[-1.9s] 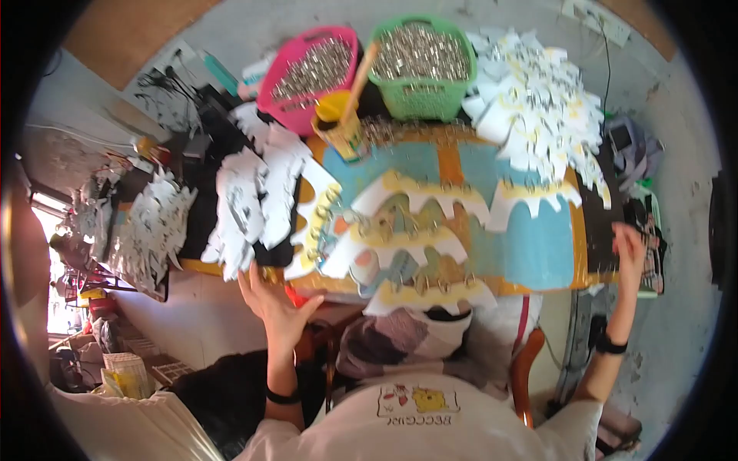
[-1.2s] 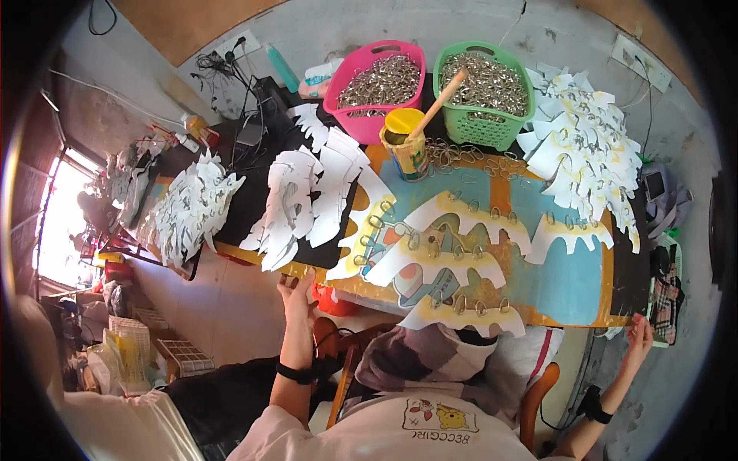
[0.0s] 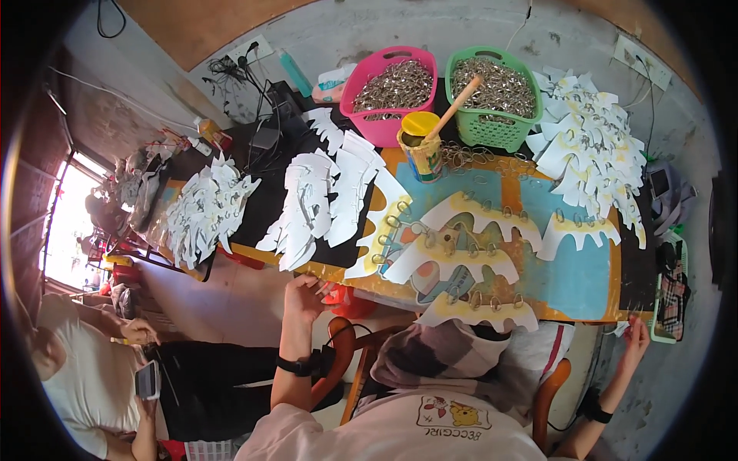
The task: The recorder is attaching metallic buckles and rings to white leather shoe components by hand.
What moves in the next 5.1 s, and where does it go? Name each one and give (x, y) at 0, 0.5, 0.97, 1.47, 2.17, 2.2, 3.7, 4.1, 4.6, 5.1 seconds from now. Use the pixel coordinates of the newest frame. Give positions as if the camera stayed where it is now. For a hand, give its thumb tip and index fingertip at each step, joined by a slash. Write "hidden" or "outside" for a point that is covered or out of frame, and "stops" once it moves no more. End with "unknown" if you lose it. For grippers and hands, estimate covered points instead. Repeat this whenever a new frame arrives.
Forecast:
white scalloped leather shoe piece with metal rings: (579, 229) (579, 229) (579, 229) (579, 229) (579, 229) (579, 229) (571, 259) (551, 271) (537, 271) (538, 271)
left hand: (314, 277)/(315, 277) (314, 280)/(318, 276) (314, 277)/(319, 275) (325, 265)/(308, 264) (318, 272)/(313, 277) (321, 277)/(315, 281) (564, 268)/(564, 278) (548, 284)/(549, 270) (537, 281)/(543, 255) (539, 278)/(544, 252)

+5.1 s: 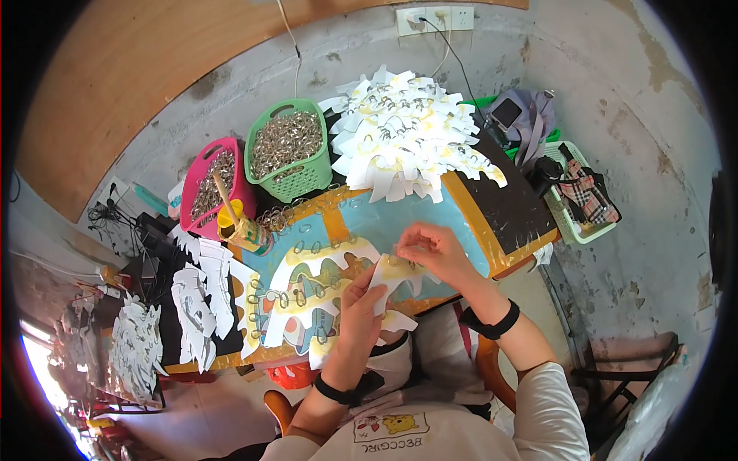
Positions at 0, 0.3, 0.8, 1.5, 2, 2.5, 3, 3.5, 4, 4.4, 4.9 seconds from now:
white scalloped leather shoe piece with metal rings: (409, 270) (408, 271) (404, 274) (416, 274) (419, 284) (402, 274) stops
left hand: (385, 285)/(383, 259) (385, 286)/(383, 260) (392, 288)/(378, 255) (403, 282)/(399, 256) (408, 278)/(408, 251) (398, 261)/(396, 237) (391, 272)/(392, 269) (392, 278)/(393, 273) stops
right hand: (402, 252)/(401, 245) (405, 256)/(401, 250) (407, 262)/(407, 257) (417, 263)/(417, 262) (413, 276)/(414, 272) (405, 262)/(404, 261) (410, 268)/(406, 262) (414, 286)/(407, 278) (414, 276)/(408, 270) (409, 278)/(403, 270) (417, 290)/(408, 272)

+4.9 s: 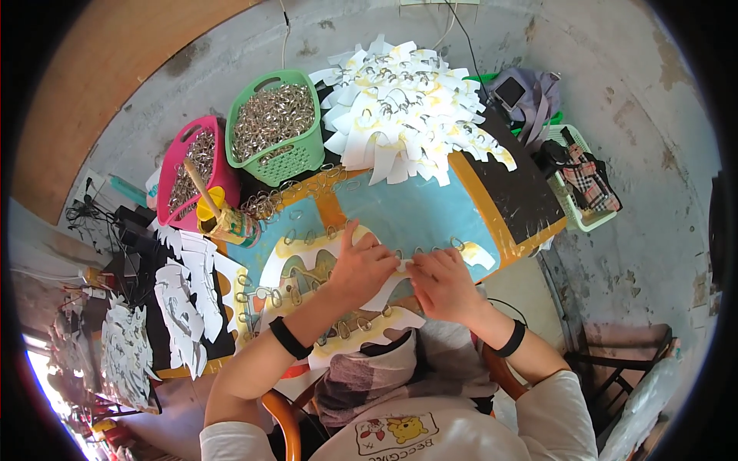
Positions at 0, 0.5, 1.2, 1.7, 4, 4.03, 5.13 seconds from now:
white scalloped leather shoe piece with metal rings: (407, 267) (410, 264) (409, 265) (410, 264) (403, 360) (403, 360) (423, 342)
left hand: (394, 269)/(398, 263) (385, 253)/(395, 241) (383, 270)/(400, 250) (382, 263)/(390, 252) (377, 344)/(377, 349) (377, 342)/(378, 349) (405, 342)/(403, 349)
right hand: (423, 283)/(414, 264) (418, 281)/(410, 261) (417, 285)/(401, 266) (420, 281)/(405, 268) (403, 351)/(419, 340) (403, 353)/(419, 341) (419, 322)/(423, 321)

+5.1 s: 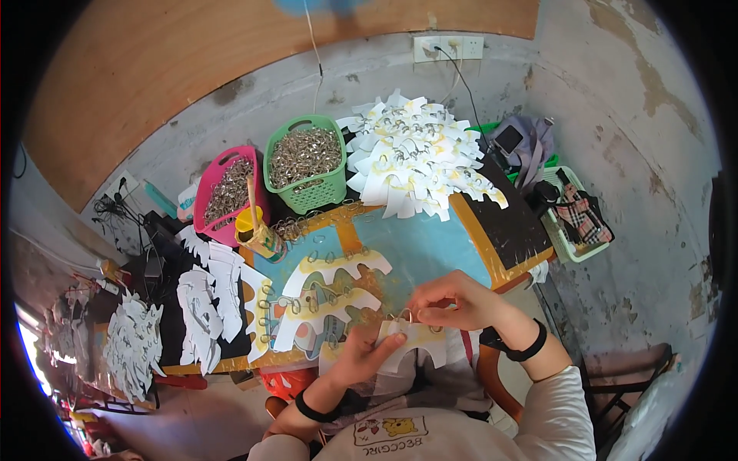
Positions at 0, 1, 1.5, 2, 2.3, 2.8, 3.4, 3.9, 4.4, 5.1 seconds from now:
white scalloped leather shoe piece with metal rings: (421, 337) (425, 319) (423, 314) (425, 289) (398, 292) (390, 309) (271, 313) (318, 312) stops
white scalloped leather shoe piece with metal rings: (364, 347) (364, 347) (364, 347) (364, 347) (364, 347) (364, 347) (386, 330) (468, 257) stops
left hand: (406, 337)/(404, 345) (410, 311)/(410, 307) (407, 304)/(409, 301) (388, 295)/(386, 289) (417, 313)/(414, 308) (384, 310)/(378, 305) (286, 333)/(278, 324) (330, 337)/(323, 326) (332, 333)/(327, 325) (332, 331)/(324, 323)
right hand: (418, 317)/(421, 319) (429, 310)/(432, 310) (429, 308)/(429, 302) (444, 285)/(432, 275) (422, 288)/(411, 270) (411, 301)/(409, 279) (429, 307)/(431, 302) (491, 224)/(494, 214) (350, 326)/(349, 317) (350, 321)/(348, 314)

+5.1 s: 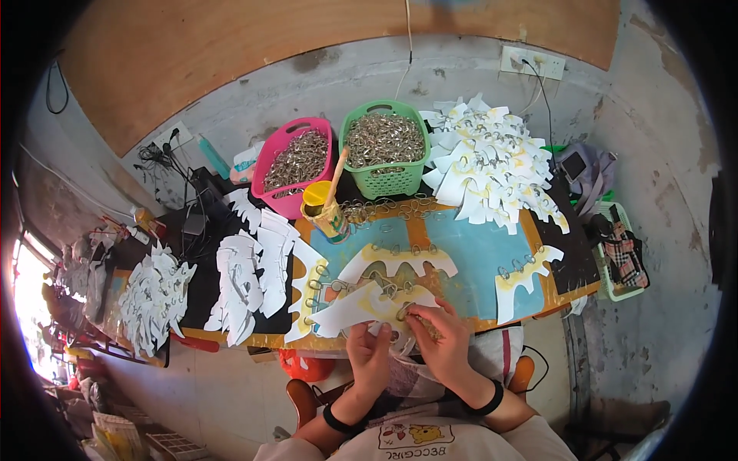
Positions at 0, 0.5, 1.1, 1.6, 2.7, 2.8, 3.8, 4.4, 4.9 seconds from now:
white scalloped leather shoe piece with metal rings: (384, 304) (383, 299) (388, 299) (390, 303) (425, 332) (425, 332) (429, 330) (420, 333) (426, 334)
left hand: (388, 326)/(381, 316) (392, 322)/(378, 313) (390, 318)/(377, 310) (399, 326)/(388, 312) (421, 337)/(421, 321) (421, 337)/(422, 324) (413, 343)/(422, 334) (413, 346)/(420, 335) (417, 336)/(424, 326)
right hand: (412, 319)/(413, 312) (411, 318)/(412, 313) (411, 315)/(414, 306) (418, 313)/(419, 310) (438, 338)/(426, 326) (439, 339)/(427, 328) (452, 335)/(441, 322) (443, 351)/(429, 335) (442, 351)/(428, 330)

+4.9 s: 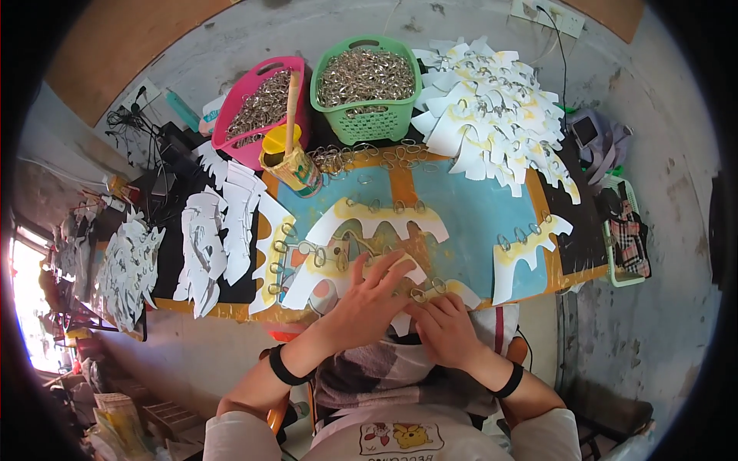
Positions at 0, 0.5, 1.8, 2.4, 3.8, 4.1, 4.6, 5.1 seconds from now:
left hand: (397, 311)/(406, 300) (393, 321)/(397, 301) (388, 314)/(402, 300) (384, 317)/(403, 294) (386, 315)/(387, 311) (382, 317)/(387, 309) (382, 321)/(396, 304) (386, 323)/(397, 310)
right hand: (426, 329)/(411, 305) (429, 332)/(411, 309) (428, 329)/(411, 309) (428, 331)/(406, 311) (414, 318)/(398, 296) (439, 321)/(426, 297) (421, 317)/(418, 299) (418, 313)/(423, 309)

